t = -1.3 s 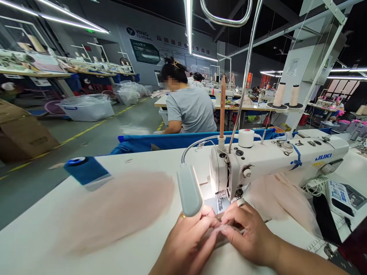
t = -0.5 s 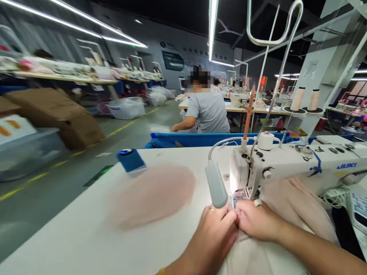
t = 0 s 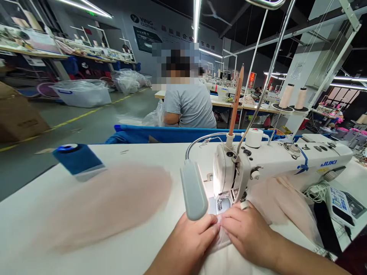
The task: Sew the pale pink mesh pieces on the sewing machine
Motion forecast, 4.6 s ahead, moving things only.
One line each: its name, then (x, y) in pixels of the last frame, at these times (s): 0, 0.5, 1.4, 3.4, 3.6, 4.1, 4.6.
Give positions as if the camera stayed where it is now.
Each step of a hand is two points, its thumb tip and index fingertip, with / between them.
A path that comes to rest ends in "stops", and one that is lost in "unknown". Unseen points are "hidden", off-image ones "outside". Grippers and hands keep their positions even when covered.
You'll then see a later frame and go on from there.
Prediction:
pale pink mesh piece: (221, 241) (225, 234) (227, 217) (220, 228) (219, 226) (220, 218) (218, 231)
left hand: (214, 227)/(218, 236) (212, 220)/(217, 225) (207, 227)/(219, 223) (210, 215)/(215, 224) (209, 215)/(214, 219) (204, 224)/(202, 225) (208, 231)/(205, 245)
right hand: (227, 229)/(225, 234) (231, 218)/(223, 221) (236, 209)/(233, 222) (219, 238)/(227, 225) (220, 231)/(224, 211) (225, 231)/(223, 222) (228, 235)/(224, 237)

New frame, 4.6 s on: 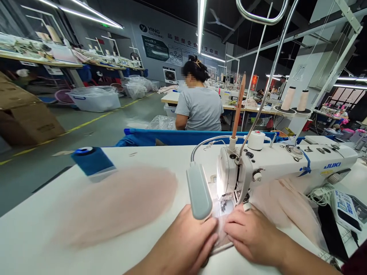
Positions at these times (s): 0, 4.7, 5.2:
pale pink mesh piece: (222, 232) (218, 249) (219, 249)
left hand: (212, 232)/(209, 246) (198, 237)/(187, 255) (234, 253)/(220, 266)
right hand: (231, 237)/(227, 239) outside/(234, 267) outside

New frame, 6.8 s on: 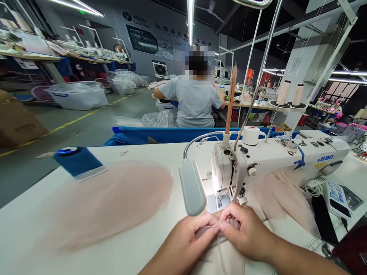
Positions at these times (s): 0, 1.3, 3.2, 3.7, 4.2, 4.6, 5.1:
pale pink mesh piece: (220, 244) (222, 246) (221, 229) (220, 213) (219, 223) (226, 232) (225, 228)
left hand: (220, 226)/(219, 240) (221, 226)/(215, 236) (205, 242)/(213, 243) (212, 221)/(209, 230) (223, 221)/(211, 243) (216, 233)/(218, 248) (212, 223)/(220, 229)
right hand: (219, 228)/(223, 228) (224, 227)/(225, 231) (229, 231)/(231, 235) (233, 206)/(230, 213) (234, 216)/(237, 226) (235, 240)/(240, 241) (236, 228)/(236, 230)

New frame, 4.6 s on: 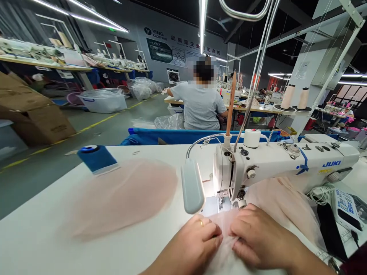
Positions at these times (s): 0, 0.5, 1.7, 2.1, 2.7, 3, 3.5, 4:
pale pink mesh piece: (226, 235) (225, 231) (222, 229) (222, 228) (222, 219) (222, 212) (216, 220) (224, 229)
left hand: (215, 235)/(217, 251) (212, 225)/(220, 232) (212, 233)/(218, 244) (213, 234)/(219, 242) (212, 220)/(222, 224) (212, 215)/(220, 219) (217, 232)/(211, 224) (211, 232)/(216, 243)
right hand: (235, 244)/(239, 246) (236, 233)/(236, 234) (230, 233)/(232, 239) (233, 230)/(232, 238) (233, 219)/(230, 226) (233, 216)/(226, 213) (235, 222)/(220, 221) (238, 225)/(234, 234)

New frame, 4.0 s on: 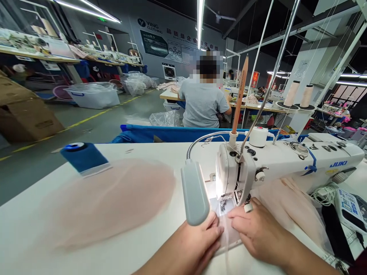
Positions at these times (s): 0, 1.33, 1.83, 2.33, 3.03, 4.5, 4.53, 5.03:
pale pink mesh piece: (227, 231) (227, 232) (225, 230) (224, 223) (220, 214) (218, 241) stops
left hand: (214, 236)/(219, 248) (217, 236)/(222, 245) (215, 242)/(223, 249) (212, 223)/(222, 234) (213, 217)/(213, 211) (220, 223)/(212, 236) (221, 223)/(213, 236) (222, 229)/(217, 246)
right hand: (242, 227)/(237, 237) (239, 231)/(233, 242) (238, 234)/(232, 243) (241, 226)/(231, 229) (242, 219)/(225, 214) (226, 236)/(223, 229) (225, 236)/(223, 228) (226, 228)/(226, 231)

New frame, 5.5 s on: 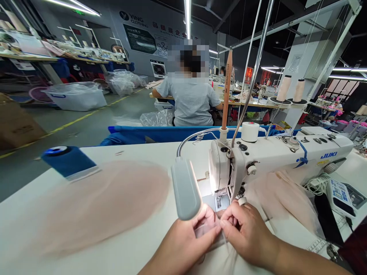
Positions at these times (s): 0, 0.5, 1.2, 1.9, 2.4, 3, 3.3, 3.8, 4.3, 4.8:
pale pink mesh piece: (219, 238) (220, 240) (222, 237) (218, 231) (219, 225) (215, 217) (219, 230) (221, 225) (220, 223) (220, 214)
left hand: (219, 226)/(206, 233) (221, 227)/(214, 235) (209, 222)/(217, 232) (208, 215)/(220, 218) (201, 246)/(212, 245) (212, 215)/(217, 227) (209, 233)/(212, 251) (212, 226)/(216, 237) (216, 227)/(219, 234) (211, 215)/(219, 217)
right hand: (225, 224)/(227, 231) (227, 223)/(227, 232) (227, 218)/(224, 227) (232, 212)/(224, 216) (230, 229)/(229, 238) (229, 211)/(225, 218) (231, 233)/(234, 245) (235, 222)/(236, 234) (234, 223)/(228, 230) (235, 214)/(225, 216)

